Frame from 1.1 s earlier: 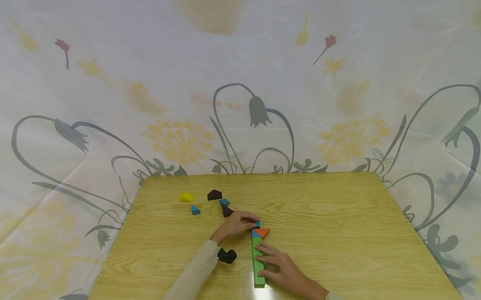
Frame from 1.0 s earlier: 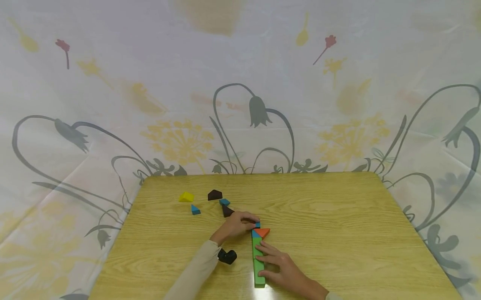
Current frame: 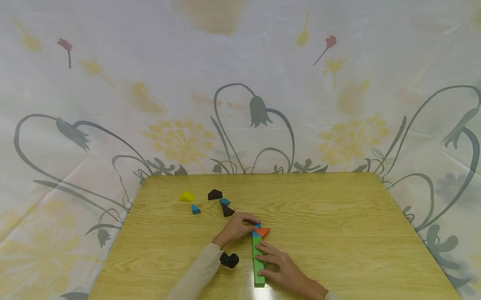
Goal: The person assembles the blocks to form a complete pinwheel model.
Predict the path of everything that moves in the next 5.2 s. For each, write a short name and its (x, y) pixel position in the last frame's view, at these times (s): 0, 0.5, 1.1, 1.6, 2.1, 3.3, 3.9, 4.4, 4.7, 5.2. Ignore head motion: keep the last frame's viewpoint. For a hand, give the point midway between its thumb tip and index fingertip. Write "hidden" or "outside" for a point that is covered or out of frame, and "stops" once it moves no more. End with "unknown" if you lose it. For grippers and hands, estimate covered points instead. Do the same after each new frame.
dark brown triangular block: (228, 211) (228, 211) (228, 211) (228, 211) (229, 211) (232, 211) (237, 211) (242, 210) (248, 212) (253, 217)
left hand: (261, 225) (260, 226) (252, 214) (238, 208) (230, 208) (235, 210) (241, 210) (246, 209) (251, 211) (255, 215)

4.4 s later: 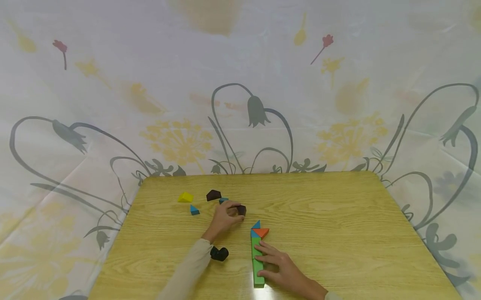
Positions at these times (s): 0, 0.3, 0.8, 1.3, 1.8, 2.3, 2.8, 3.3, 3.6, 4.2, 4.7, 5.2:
dark brown triangular block: (241, 210) (247, 213) (252, 217) stops
left hand: (245, 209) (250, 211) (254, 215) (256, 216) (259, 219) (260, 220) (260, 220) (247, 206) (234, 200) (220, 194) stops

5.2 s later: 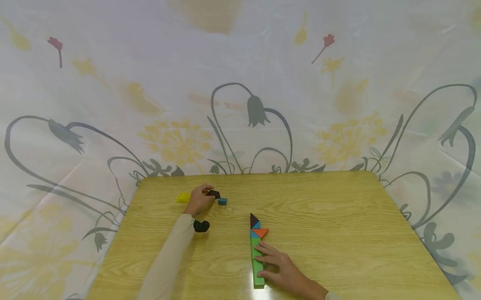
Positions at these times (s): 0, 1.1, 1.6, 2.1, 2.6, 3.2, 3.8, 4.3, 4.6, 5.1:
small blue triangular block: (222, 201) (225, 202) (226, 201) (223, 202) (221, 204) (219, 210) (217, 213) (216, 217) (222, 216) (231, 217)
left hand: (217, 191) (231, 202) (230, 200) (229, 201) (225, 206) (226, 212) (222, 213) (222, 217) (226, 215) (236, 217)

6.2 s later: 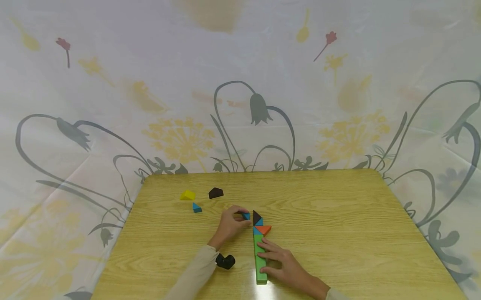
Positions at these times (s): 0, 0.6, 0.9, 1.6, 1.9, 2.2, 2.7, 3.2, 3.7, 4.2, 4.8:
left hand: (252, 216) (253, 218) (253, 217) (254, 218) (255, 217) (257, 212) (261, 213) stops

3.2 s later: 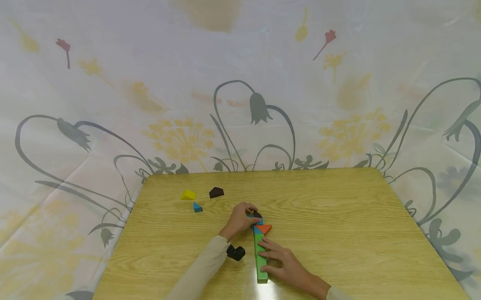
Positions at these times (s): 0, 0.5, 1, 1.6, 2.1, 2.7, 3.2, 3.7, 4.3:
left hand: (261, 215) (261, 214) (260, 213) (261, 215) (257, 208) (240, 199) (225, 191) (220, 188) (220, 191)

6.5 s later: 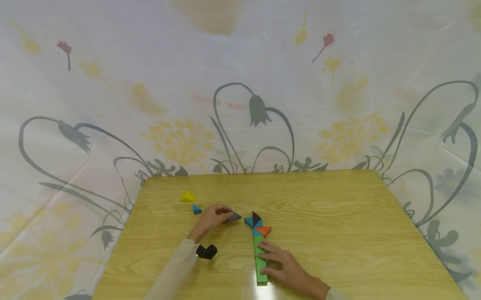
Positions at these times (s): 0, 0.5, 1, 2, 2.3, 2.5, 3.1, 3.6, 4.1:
dark brown triangular block: (233, 217) (236, 223) (240, 226) (245, 226) stops
left hand: (235, 212) (238, 217) (243, 220) (246, 222) stops

